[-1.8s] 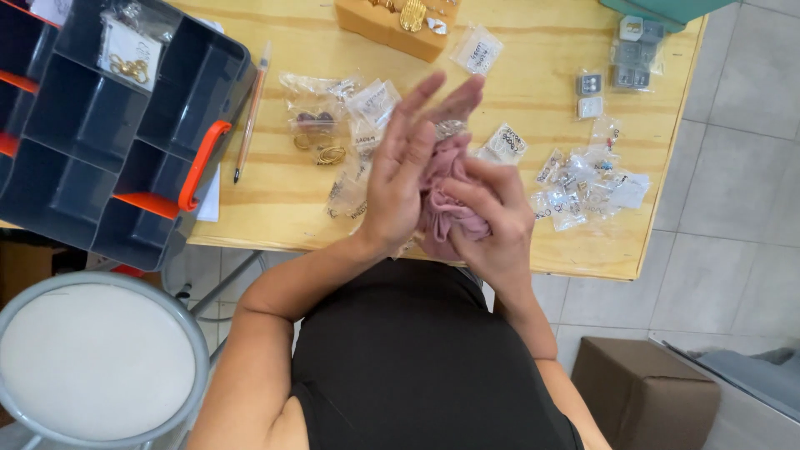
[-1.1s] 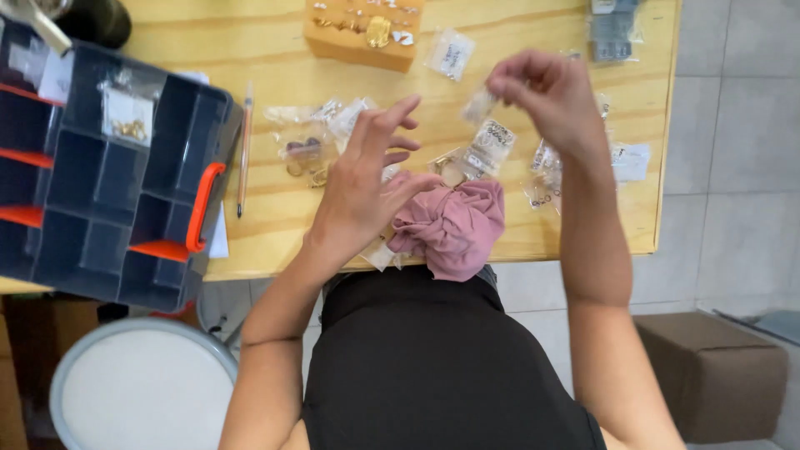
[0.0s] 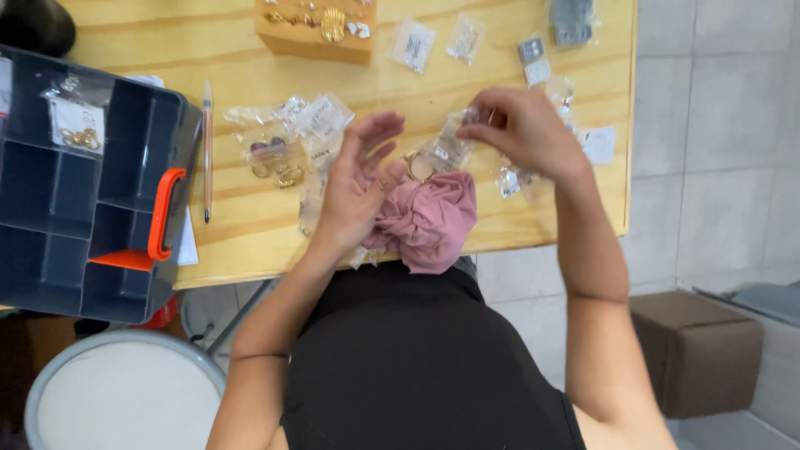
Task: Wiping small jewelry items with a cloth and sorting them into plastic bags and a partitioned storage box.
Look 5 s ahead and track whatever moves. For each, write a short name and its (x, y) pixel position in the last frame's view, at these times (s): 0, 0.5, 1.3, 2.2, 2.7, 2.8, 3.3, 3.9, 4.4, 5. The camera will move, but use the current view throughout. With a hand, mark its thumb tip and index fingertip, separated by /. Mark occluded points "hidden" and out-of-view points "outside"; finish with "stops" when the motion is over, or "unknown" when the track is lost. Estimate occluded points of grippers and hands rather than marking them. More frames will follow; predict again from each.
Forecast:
pink cloth: (428, 221) (428, 221) (430, 162) (427, 222) stops
bag of silver beads with bold label: (460, 126) (391, 161) hidden (424, 175) (463, 12) outside (397, 24) stops
clear zip bag of silver beads: (446, 153) (446, 153) (446, 153) (446, 153) (446, 153) (446, 153) (446, 153) (444, 150) (447, 153) (394, 159)
left hand: (406, 166)/(395, 122) (373, 150)/(406, 121) (406, 177)/(437, 129) (424, 186)/(409, 159) (370, 182)/(355, 172) (370, 191)/(356, 179) (366, 202)/(351, 189) (384, 180)/(375, 165) (391, 172)/(381, 157) (397, 172)/(391, 169)
right hand: (454, 139)/(485, 132) (404, 197)/(411, 176) (427, 184)/(427, 173) (419, 205)/(433, 153) (484, 13)/(496, 5) outside outside (458, 163)/(470, 119) (467, 143)/(456, 128) (418, 194)/(423, 142)

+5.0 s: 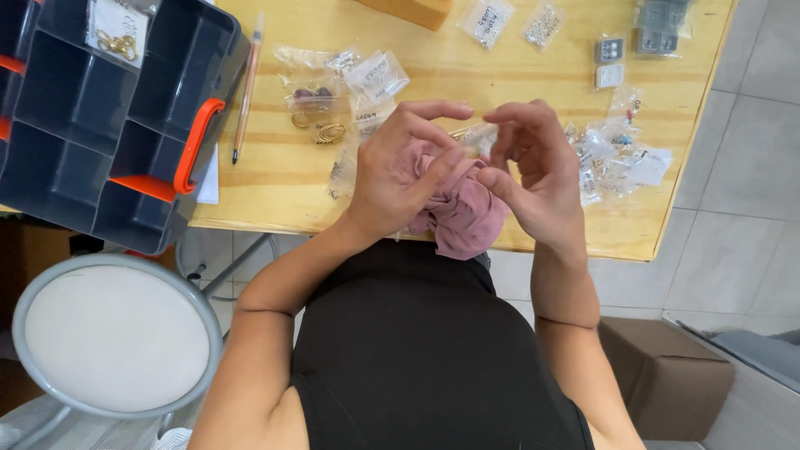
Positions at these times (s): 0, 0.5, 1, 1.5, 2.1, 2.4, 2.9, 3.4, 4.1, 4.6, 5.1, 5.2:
pink cloth: (460, 210) (502, 206) (459, 139) (468, 205) (468, 205) (468, 205) (468, 205) (468, 205) (452, 213) (464, 195) (464, 194) (538, 215)
clear zip bag of silver beads: (475, 132) (401, 97) (427, 110) (449, 121) (483, 187) (537, 79) (524, 63) stops
labeled bag of gold beads: (509, 125) (509, 125) (509, 125) (509, 125) (509, 125) (509, 125) (509, 125) (509, 136) (416, 158) (409, 159) (401, 161) (417, 126)
left hand: (461, 148)/(454, 143) (401, 93)/(439, 55) (420, 120)/(477, 132) (446, 131)/(469, 105) (462, 182)/(474, 176) (413, 128)/(435, 112) (401, 134)/(415, 128) (430, 149)/(442, 142) (415, 102)/(463, 83) (412, 109)/(411, 69) (415, 159)/(409, 161) (419, 125)/(410, 129)
right hand: (470, 175)/(489, 120) (495, 206)/(526, 164) (439, 154)/(436, 127) (459, 182)/(494, 117) (484, 181)/(485, 182) (551, 65)/(555, 69) (549, 64)/(570, 59) (501, 147)/(534, 124) (441, 213)/(470, 164) (472, 177)/(502, 140) (472, 193)/(484, 162) (543, 219)/(595, 176)

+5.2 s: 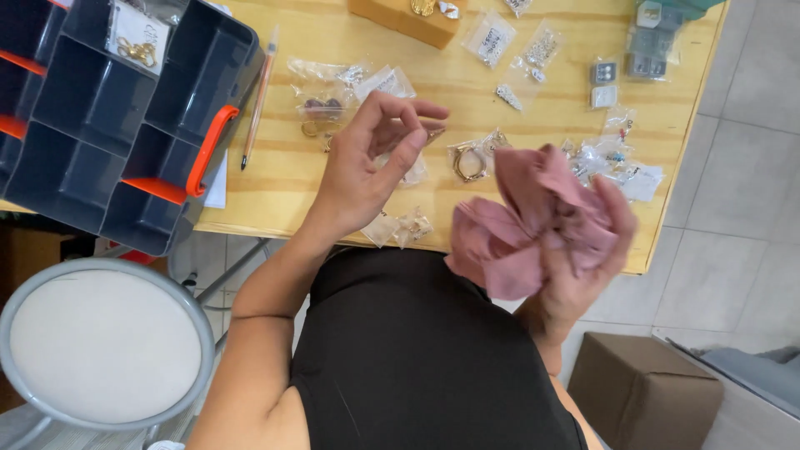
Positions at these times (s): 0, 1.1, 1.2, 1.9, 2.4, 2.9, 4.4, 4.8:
pink cloth: (535, 225) (476, 149) (470, 174) (631, 299) (598, 273) (492, 173) (584, 257) (559, 246)
labeled bag of gold beads: (422, 135) (468, 97) (473, 93) (449, 77) stops
small bag of gold earrings: (495, 143) hidden hidden (496, 155) (515, 127) (510, 107) (494, 104) (494, 104)
left hand: (424, 134)/(414, 138) (485, 96)/(542, 48) (475, 66)/(515, 27) (495, 151)/(509, 126) (514, 151)/(526, 127) (493, 112)/(560, 78) (464, 164)/(463, 114) (462, 166)/(466, 140)
right hand: (539, 228)/(589, 189) (466, 175)/(459, 162) (476, 181)/(483, 171) (564, 299)/(585, 295) (643, 296)/(666, 285) (491, 149)/(493, 141) (655, 266)/(650, 272) (625, 237)/(622, 229)

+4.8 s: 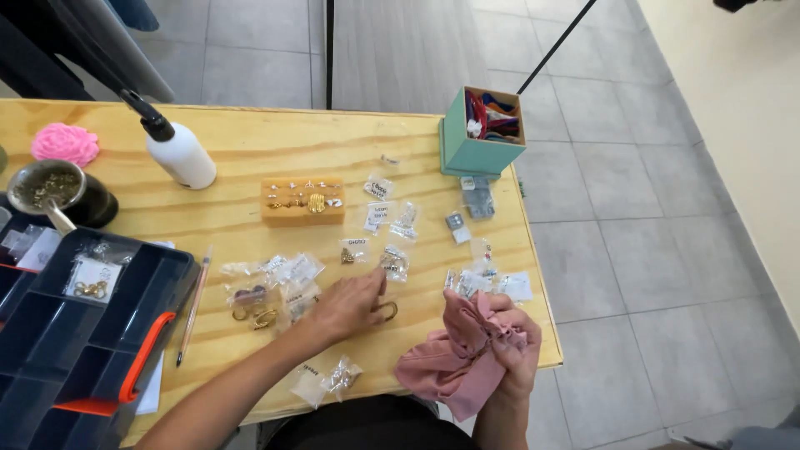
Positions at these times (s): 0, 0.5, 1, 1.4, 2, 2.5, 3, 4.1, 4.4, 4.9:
pink cloth: (460, 356) (409, 285) (420, 270) (394, 335) (408, 333) stops
labeled bag of gold beads: (354, 251) (354, 251) (354, 251) (354, 251) (354, 251) (348, 232) (331, 262) (340, 263) (334, 267) (260, 309)
small bag of gold earrings: (394, 262) (394, 262) (394, 262) (394, 262) (394, 262) (394, 262) (394, 262) (345, 262) (337, 269) (267, 305)
bag of large gold hoops: (385, 310) (359, 304) (326, 296) (292, 288) (300, 307) (322, 257) (332, 263) (341, 266) (335, 269) (262, 307)
left hand: (383, 313)/(381, 293) (401, 272)/(426, 240) (397, 280)/(422, 242) (272, 294)/(283, 268) (279, 318)/(292, 295) (298, 275)/(312, 248) (319, 276)/(324, 255) (338, 274)/(342, 259) (328, 281)/(329, 265) (252, 324)/(238, 298)
right hand: (495, 333)/(491, 328) (407, 295)/(405, 275) (405, 283)/(402, 267) (385, 346)/(379, 321) (365, 240)/(371, 226) (364, 229)/(367, 224) (362, 241)/(374, 230) (348, 271)/(358, 258) (396, 197)/(405, 200) (272, 312)/(265, 292)

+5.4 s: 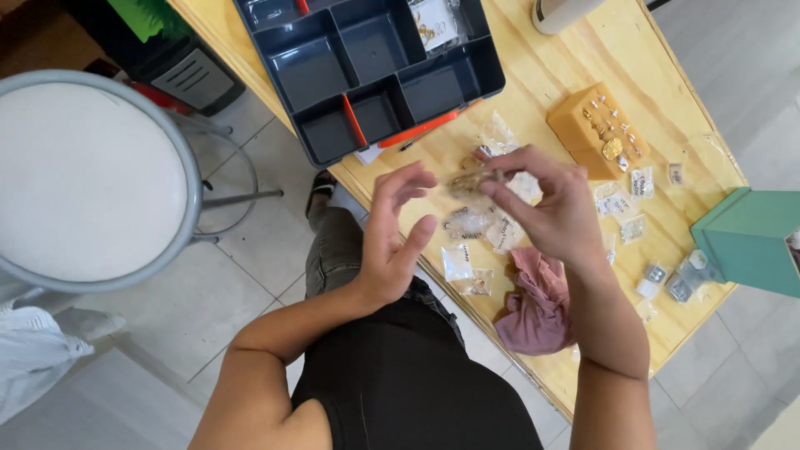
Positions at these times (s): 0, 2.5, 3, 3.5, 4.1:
bag of silver beads with bold label: (641, 183) hidden hidden (616, 185) (510, 216)
labeled bag of gold beads: (475, 183) outside stops
small bag of gold earrings: (475, 183) outside stops
bag of large gold hoops: (475, 183) outside stops
left hand: (433, 216)/(423, 163) (305, 88)/(308, 77) (412, 140)/(411, 131) (482, 174)/(487, 176) (516, 184)/(536, 222)
right hand: (480, 185)/(484, 168) (652, 237)/(660, 251) (624, 222)/(638, 243) (607, 196)/(611, 198) (514, 214)/(527, 212)

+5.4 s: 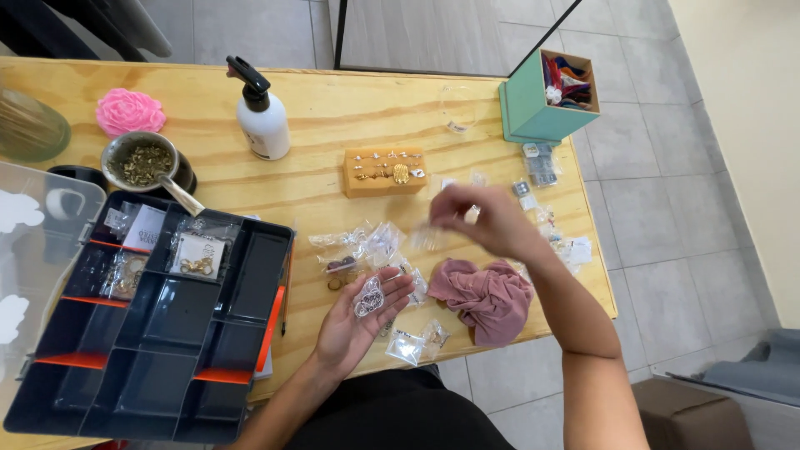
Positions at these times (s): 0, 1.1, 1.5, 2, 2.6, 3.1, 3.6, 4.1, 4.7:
small clear bag of silver studs: (479, 180) (479, 180) (474, 181) (389, 284) (362, 293) (369, 292) (369, 291) (371, 299) (378, 302)
clear zip bag of silver beads: (468, 216) (468, 216) (468, 216) (467, 215) (465, 213) (432, 261) (369, 286) (372, 298) (378, 300)
clear bag with handwritten label: (428, 234) (366, 299) (363, 291) (369, 294) (364, 293) (372, 291) (371, 291) (369, 297) (375, 300)
small clear bag with white card: (448, 186) (448, 186) (448, 186) (448, 186) (448, 186) (448, 186) (448, 186) (442, 185) (371, 286)
left hand: (363, 276)/(396, 273) (354, 277)/(396, 271) (366, 294)/(395, 266) (356, 273)/(392, 266) (364, 280)/(391, 268) (364, 274)/(397, 267) (387, 295)/(400, 268) (373, 288)/(394, 267) (388, 292)/(405, 273)

